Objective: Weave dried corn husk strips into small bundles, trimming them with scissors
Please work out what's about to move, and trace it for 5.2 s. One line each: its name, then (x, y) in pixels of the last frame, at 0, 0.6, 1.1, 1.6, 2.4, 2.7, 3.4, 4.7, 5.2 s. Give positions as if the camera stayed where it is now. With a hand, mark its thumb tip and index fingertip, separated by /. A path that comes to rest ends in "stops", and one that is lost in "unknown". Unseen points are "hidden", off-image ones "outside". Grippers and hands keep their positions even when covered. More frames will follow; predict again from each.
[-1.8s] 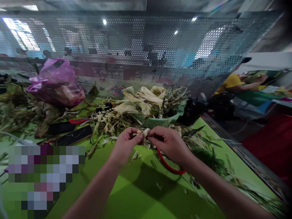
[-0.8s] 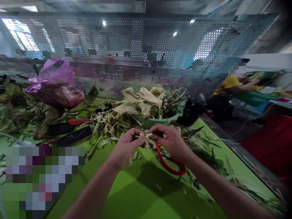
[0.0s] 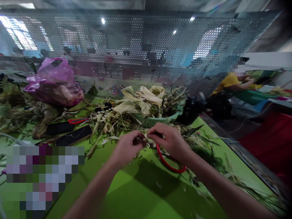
woven corn husk strip bundle: (146, 136) (141, 137) (143, 135) (147, 134) (144, 136) (144, 139) (143, 143) stops
left hand: (145, 144)/(146, 143) (141, 138)/(141, 137) (142, 134)/(139, 132) (142, 141)/(148, 131) (142, 134)/(145, 133) (140, 138)/(148, 133) (143, 135)/(144, 136) (143, 136)/(143, 138) (145, 136)/(146, 139)
right hand: (150, 135)/(148, 137) (147, 140)/(145, 143) (147, 136)/(148, 140) (148, 132)/(146, 133) (148, 135)/(147, 137) (148, 136)/(147, 138) (147, 138)/(148, 141) (151, 133)/(148, 131) (148, 138)/(145, 139)

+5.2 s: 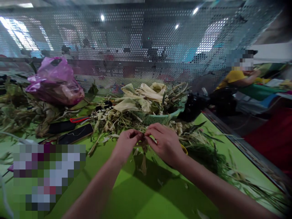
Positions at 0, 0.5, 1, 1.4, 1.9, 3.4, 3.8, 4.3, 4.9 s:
woven corn husk strip bundle: (143, 142) (143, 142) (144, 140) (144, 143) (144, 142) (143, 141) (145, 138) (144, 136) (143, 135)
left hand: (146, 134)/(146, 136) (146, 135)/(146, 137) (143, 137)/(142, 135) (142, 139)/(143, 135) (139, 136)/(144, 135) (140, 135)/(145, 134) (141, 134)/(141, 132) (137, 132)/(139, 131) (139, 131)/(140, 130)
right hand: (148, 136)/(146, 137) (148, 136)/(146, 137) (149, 137)/(147, 133) (147, 139)/(145, 137) (146, 138)/(145, 137) (148, 136)/(146, 135) (152, 135)/(150, 136) (151, 133)/(150, 132) (146, 133)/(148, 136)

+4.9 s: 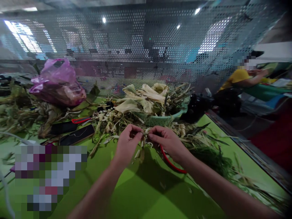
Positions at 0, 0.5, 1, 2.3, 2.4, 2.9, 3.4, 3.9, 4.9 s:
left hand: (141, 132)/(141, 131) (143, 132)/(141, 132) (141, 130)/(141, 130) (142, 138)/(143, 139) (141, 135)/(141, 137) (141, 135)/(141, 136) (144, 134)/(142, 137) (142, 134)/(141, 136) (142, 138)/(143, 138)
right hand: (148, 135)/(149, 137) (152, 135)/(152, 138) (150, 132)/(150, 135) (154, 130)/(151, 124) (153, 131)/(152, 129) (149, 135)/(149, 135) (153, 135)/(147, 133) (149, 135)/(147, 136) (147, 136)/(146, 135)

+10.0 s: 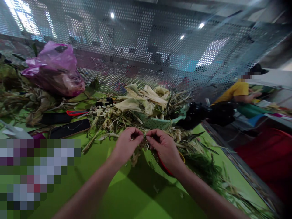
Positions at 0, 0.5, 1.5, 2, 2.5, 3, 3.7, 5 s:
woven corn husk strip bundle: (144, 141) (143, 141) (140, 136) (139, 140) (141, 139) (145, 135) (149, 137) (147, 137)
left hand: (142, 135)/(143, 136) (142, 134)/(142, 137) (136, 127)/(136, 131) (140, 127)/(139, 134) (138, 131)/(139, 135) (138, 131)/(139, 133) (148, 132)/(145, 134) (148, 137)/(146, 133)
right hand: (147, 137)/(147, 136) (146, 136)/(147, 136) (152, 138)/(155, 143) (151, 142)/(152, 144) (151, 140)/(152, 143) (153, 132)/(153, 134) (151, 134)/(154, 136) (149, 137)/(149, 136)

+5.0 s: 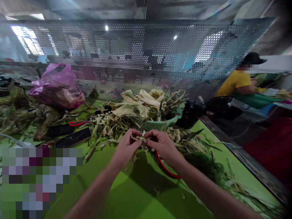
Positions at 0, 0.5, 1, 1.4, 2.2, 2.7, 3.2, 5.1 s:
left hand: (142, 140)/(141, 137) (143, 139)/(144, 137) (144, 143)/(146, 141) (139, 136)/(138, 139) (135, 135)/(134, 138) (140, 136)/(140, 138) (143, 141)/(142, 140) (135, 139)/(134, 141)

